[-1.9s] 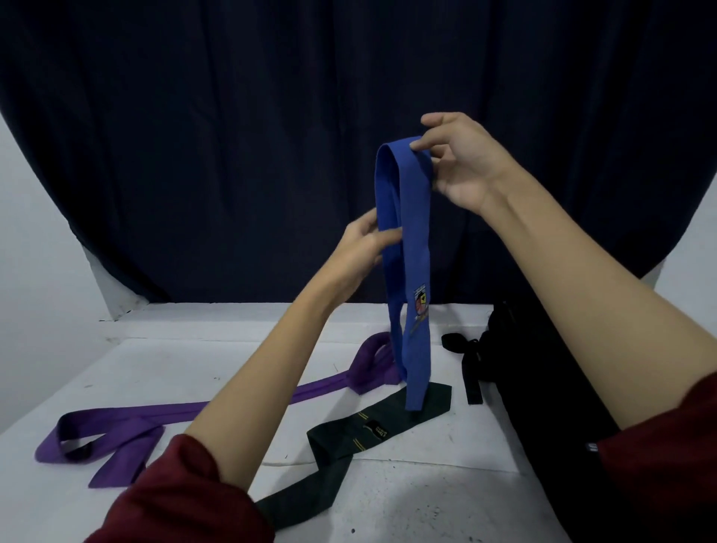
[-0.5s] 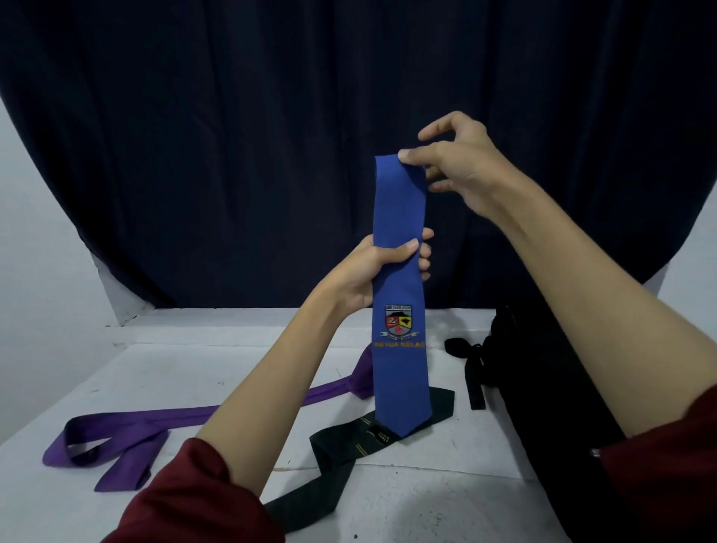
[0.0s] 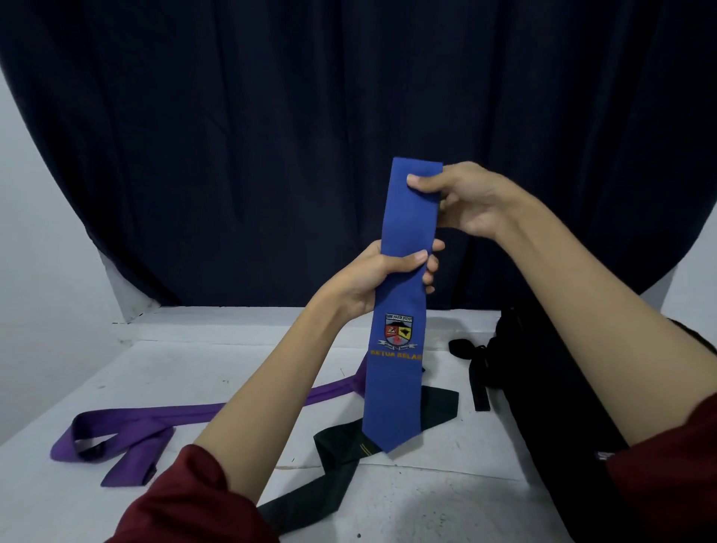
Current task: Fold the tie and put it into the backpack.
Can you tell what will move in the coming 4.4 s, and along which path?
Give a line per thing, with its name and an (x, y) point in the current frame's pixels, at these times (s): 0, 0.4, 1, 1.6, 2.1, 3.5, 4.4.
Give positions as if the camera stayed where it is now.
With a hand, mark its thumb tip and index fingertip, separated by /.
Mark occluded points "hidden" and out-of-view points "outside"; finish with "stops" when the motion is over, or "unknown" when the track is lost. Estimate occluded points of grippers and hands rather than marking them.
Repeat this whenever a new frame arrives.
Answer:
blue tie with crest: (401, 293) (402, 272) (404, 254) (404, 261) (396, 302) (401, 326) (402, 307)
left hand: (430, 256)/(442, 250) (423, 320)/(438, 310) (408, 361)/(416, 339) (415, 300)/(421, 299) (413, 285)/(419, 281) (411, 278)/(402, 263) (404, 255)/(398, 251)
right hand: (402, 181)/(403, 182) (403, 146)/(403, 146) (405, 123)/(403, 120) (395, 130)/(394, 135) (415, 202)/(420, 204) (392, 281)/(392, 268) (381, 306)/(383, 284)

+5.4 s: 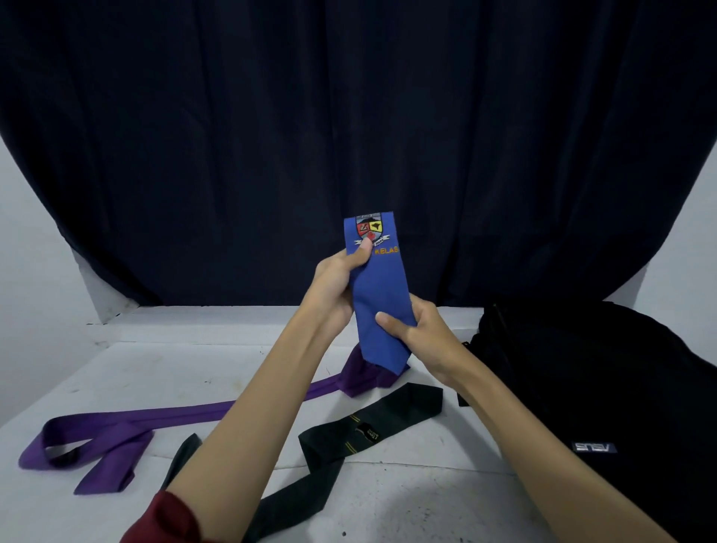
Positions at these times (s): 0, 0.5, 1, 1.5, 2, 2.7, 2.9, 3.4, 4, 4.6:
blue tie with crest: (379, 289) (381, 292) (406, 351) (464, 389) (519, 386) (546, 366) (565, 379) hidden hidden hidden
dark green tie with yellow stripes: (323, 464) (323, 464) (323, 464) (323, 464) (323, 464) (323, 464) (323, 464) (323, 464) (316, 493) (287, 394)
black ASUS backpack: (605, 414) (605, 414) (605, 414) (680, 470) outside outside outside (688, 450) (586, 407) (586, 407)
left hand: (373, 241)/(383, 245) (377, 237)/(387, 243) (393, 302)/(398, 309) (468, 343)/(476, 358) (549, 359)/(532, 371) (552, 356)/(558, 348) (562, 368)/(578, 370) (479, 370)/(488, 365) (317, 469)/(305, 446) (313, 378)/(307, 395)
right hand: (373, 310)/(370, 293) (387, 310)/(377, 301) (413, 362)/(411, 384) (551, 381)/(570, 388) (587, 359)/(625, 366) (588, 360)/(610, 356) (586, 361)/(604, 355) (545, 390)/(558, 393) (354, 448)/(322, 420) (359, 315)/(355, 311)

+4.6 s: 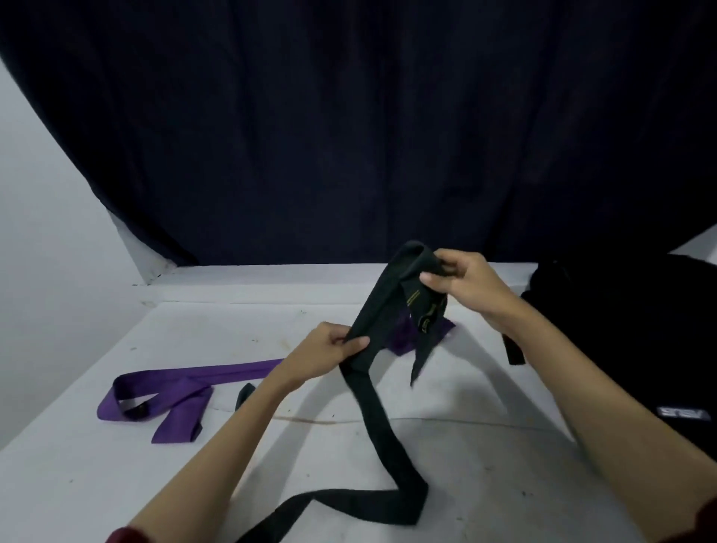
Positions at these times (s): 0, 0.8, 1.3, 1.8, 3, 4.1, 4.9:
dark green tie with yellow stripes: (364, 364) (451, 265) (452, 247) (551, 154) (516, 227) (496, 223) (497, 232)
left hand: (369, 340)/(364, 357) (410, 295)/(426, 294) (419, 221)/(447, 218) (399, 232)/(412, 245) (488, 179)/(503, 167) (460, 127)/(484, 114) (478, 142)/(489, 108)
right hand: (418, 277)/(414, 273) (471, 240)/(472, 249) (481, 235)/(457, 261) (510, 131)/(494, 141) (497, 77)/(478, 100) (463, 157)/(450, 186) (475, 151)/(448, 169)

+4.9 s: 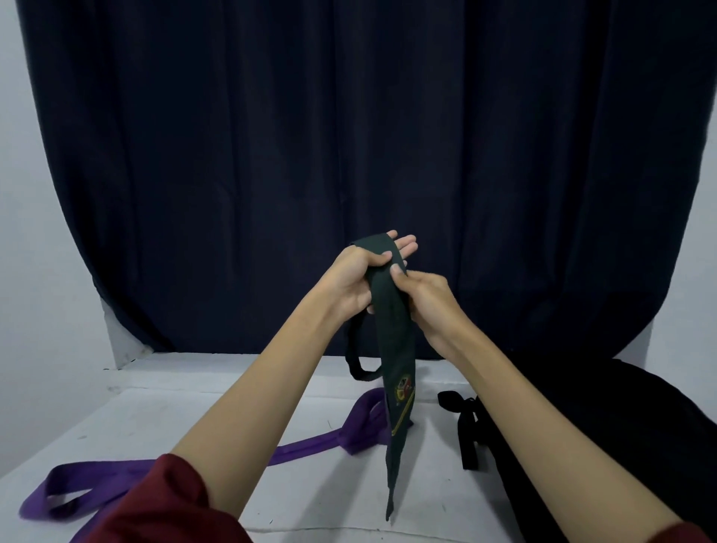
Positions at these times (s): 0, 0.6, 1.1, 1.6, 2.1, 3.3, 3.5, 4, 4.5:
dark green tie with yellow stripes: (393, 330) (387, 349) (419, 336) (422, 311) (426, 320) (417, 349) (419, 332) (411, 335) (399, 335)
left hand: (391, 260)/(402, 235) (357, 257)/(351, 298) (380, 309)/(395, 317) (351, 379)/(372, 377) (380, 384)/(377, 351) (410, 247)/(429, 260) (411, 248)/(432, 252) (390, 237)/(409, 230) (398, 251)/(414, 241)
right hand: (388, 266)/(372, 278) (383, 249)/(370, 260) (399, 244)/(395, 260) (413, 204)/(405, 216) (411, 211)/(406, 221) (405, 217)/(403, 232) (405, 217)/(401, 238) (407, 269)/(425, 280) (393, 261)/(391, 277)

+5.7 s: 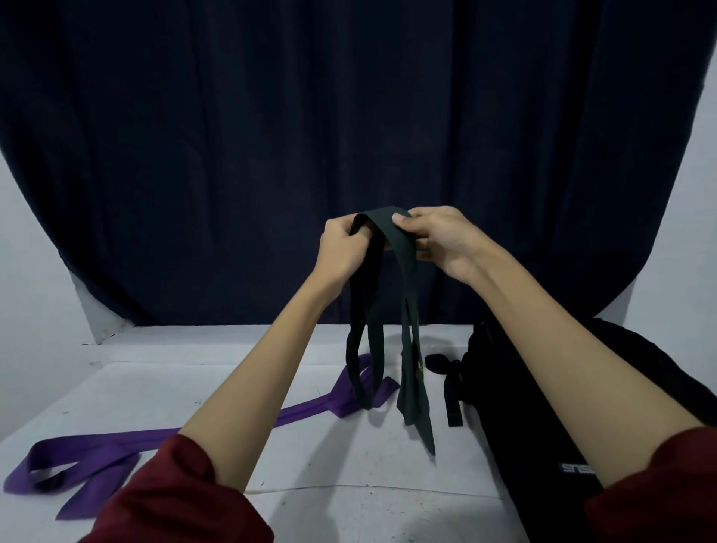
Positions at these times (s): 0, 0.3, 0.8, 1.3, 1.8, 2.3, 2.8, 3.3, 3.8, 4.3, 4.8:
dark green tie with yellow stripes: (403, 297) (389, 308) (402, 304) (399, 312) (389, 311) (395, 280) (397, 291) (398, 319) (386, 349) (389, 361) (368, 335)
left hand: (368, 224)/(389, 225) (383, 233)/(396, 236) (365, 210)/(404, 222) (415, 268)/(422, 260) (401, 382)/(426, 355) (395, 328)/(374, 296) (403, 307)/(401, 294) (406, 300)/(420, 301) (404, 284)/(419, 292) (401, 303)/(417, 308) (384, 283)/(392, 275)
right hand: (387, 221)/(387, 227) (377, 206)/(379, 211) (384, 202)/(387, 208) (383, 179)/(387, 184) (391, 168)/(397, 185) (398, 156)/(400, 163) (394, 159)/(396, 164) (404, 170)/(410, 188) (412, 331)/(389, 301) (419, 262)/(390, 250) (419, 267)/(404, 256)

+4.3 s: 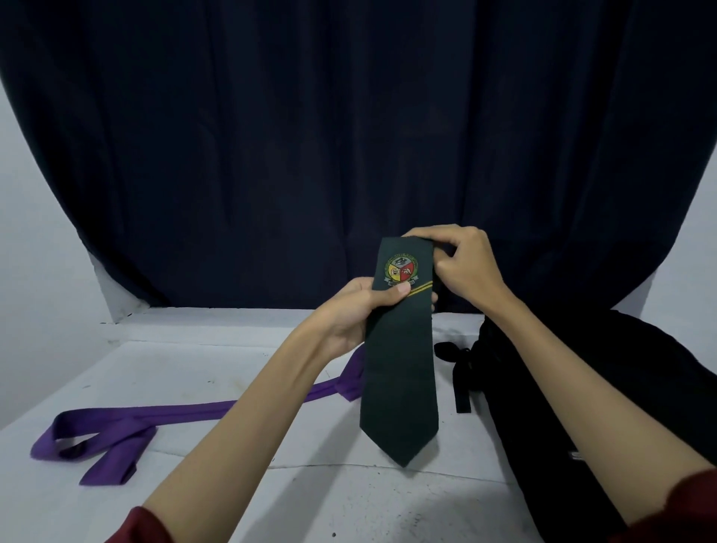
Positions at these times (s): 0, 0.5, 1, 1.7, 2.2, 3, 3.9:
dark green tie with yellow stripes: (401, 345) (380, 319) (391, 297) (405, 280) (404, 274) (411, 279) (421, 334)
left hand: (414, 286)/(430, 292) (397, 267)/(406, 259) (403, 237)/(397, 235) (408, 213)/(405, 216) (408, 214)/(404, 232) (422, 225)/(432, 240) (414, 296)/(424, 305)
right hand: (434, 247)/(404, 234) (432, 252)/(418, 241) (401, 277)/(390, 264) (386, 275)/(391, 263) (395, 272)/(396, 267) (394, 280)/(394, 275) (471, 327)/(458, 368)

